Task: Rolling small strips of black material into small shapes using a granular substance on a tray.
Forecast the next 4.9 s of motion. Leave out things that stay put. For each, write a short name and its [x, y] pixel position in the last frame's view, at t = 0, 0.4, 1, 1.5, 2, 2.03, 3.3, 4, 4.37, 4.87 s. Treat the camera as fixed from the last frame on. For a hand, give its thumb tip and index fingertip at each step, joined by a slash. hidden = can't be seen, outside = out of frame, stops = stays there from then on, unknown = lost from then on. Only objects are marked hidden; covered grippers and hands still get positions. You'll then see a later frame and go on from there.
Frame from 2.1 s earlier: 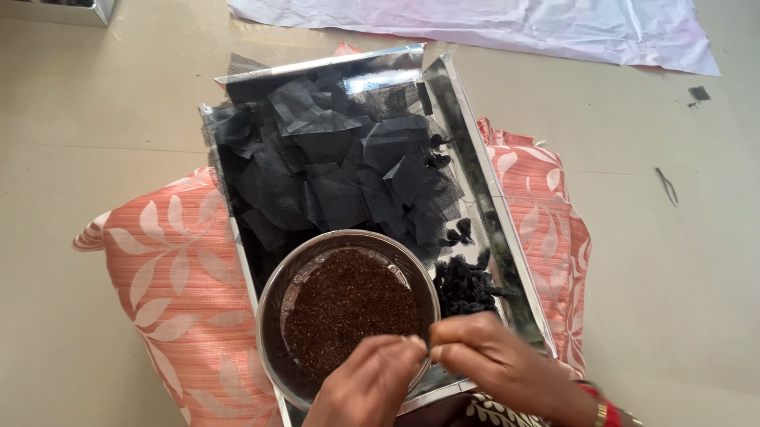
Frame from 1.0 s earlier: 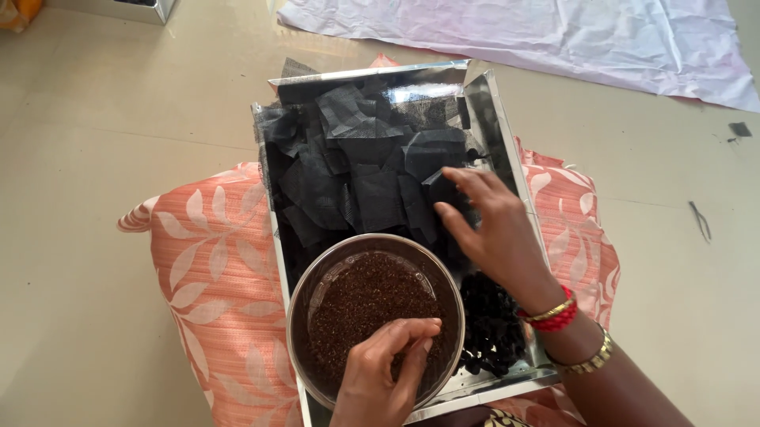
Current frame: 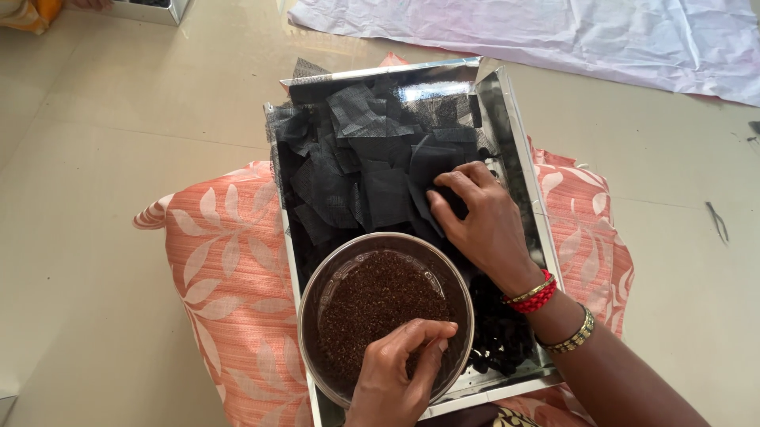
black fabric square: [449, 197] [469, 241] [452, 304] [467, 310] [443, 318] [442, 319] [411, 317] [418, 309] [429, 320] [429, 320]
large empty aluminium bowl: hidden hidden hidden hidden hidden hidden [689, 272] [658, 289] [708, 275] [423, 254]
left hand: [443, 343]/[450, 331] [417, 308]/[423, 290] [448, 315]/[443, 305] [443, 310]/[443, 309] [423, 298]/[427, 303] [422, 297]/[426, 303] [397, 314]/[401, 302] [404, 314]/[397, 282] [414, 311]/[409, 283] [353, 311]/[313, 246]
right hand: [431, 197]/[438, 180] [490, 238]/[486, 239] [467, 305]/[462, 304] [479, 321]/[468, 299] [479, 310]/[475, 306] [480, 309]/[475, 304] [622, 296]/[657, 274] [614, 314]/[617, 308] [638, 312]/[641, 306] [456, 388]/[438, 340]

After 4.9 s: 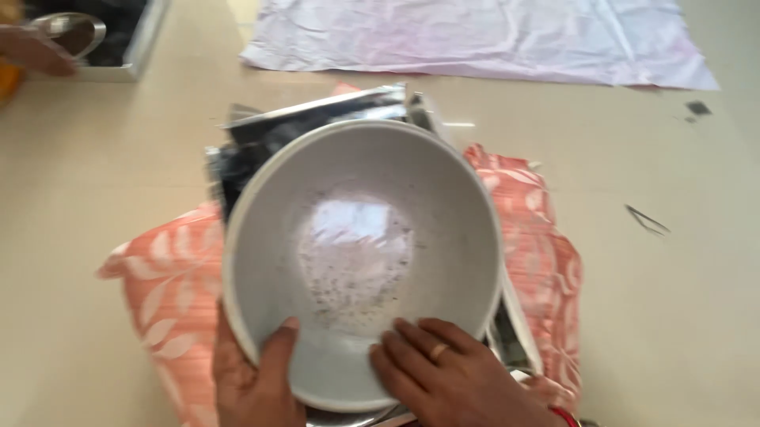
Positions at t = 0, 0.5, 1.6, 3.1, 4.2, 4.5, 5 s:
large empty aluminium bowl: [362, 263] [129, 199] outside [128, 412] [82, 426] stops
small clear plastic scrap: hidden hidden [514, 195] [482, 261] hidden hidden hidden
left hand: [297, 326]/[255, 269] [74, 304]/outside outside outside outside [225, 337]/[221, 310] [352, 348]/[354, 321]
right hand: [409, 387]/[386, 342] [197, 288]/[134, 222] [513, 221]/[510, 217] [506, 261]/[496, 251] [457, 277]/[446, 263] [407, 344]/[393, 311] [411, 339]/[387, 307]

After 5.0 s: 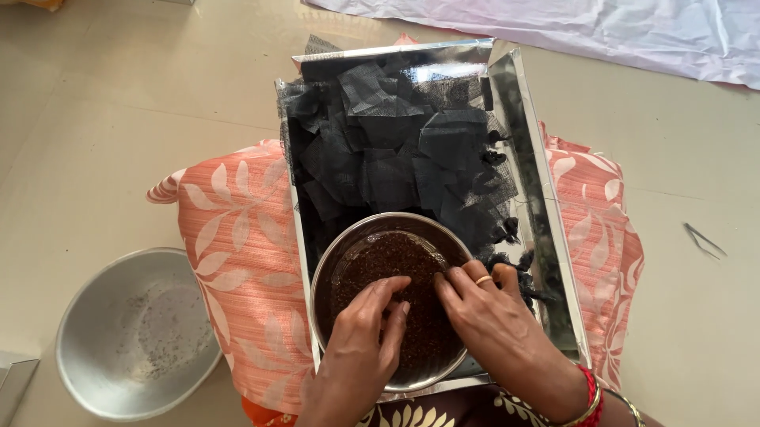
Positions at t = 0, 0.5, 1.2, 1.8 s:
black fabric square: [425, 297] [434, 297] [404, 271] [334, 230]
left hand: [406, 307]/[409, 282] [418, 304]/[418, 281] [396, 275]/[406, 273] [331, 236]/[329, 230]
right hand: [461, 309]/[440, 273] [468, 305]/[452, 290] [428, 308]/[419, 276] [451, 286]/[444, 268]

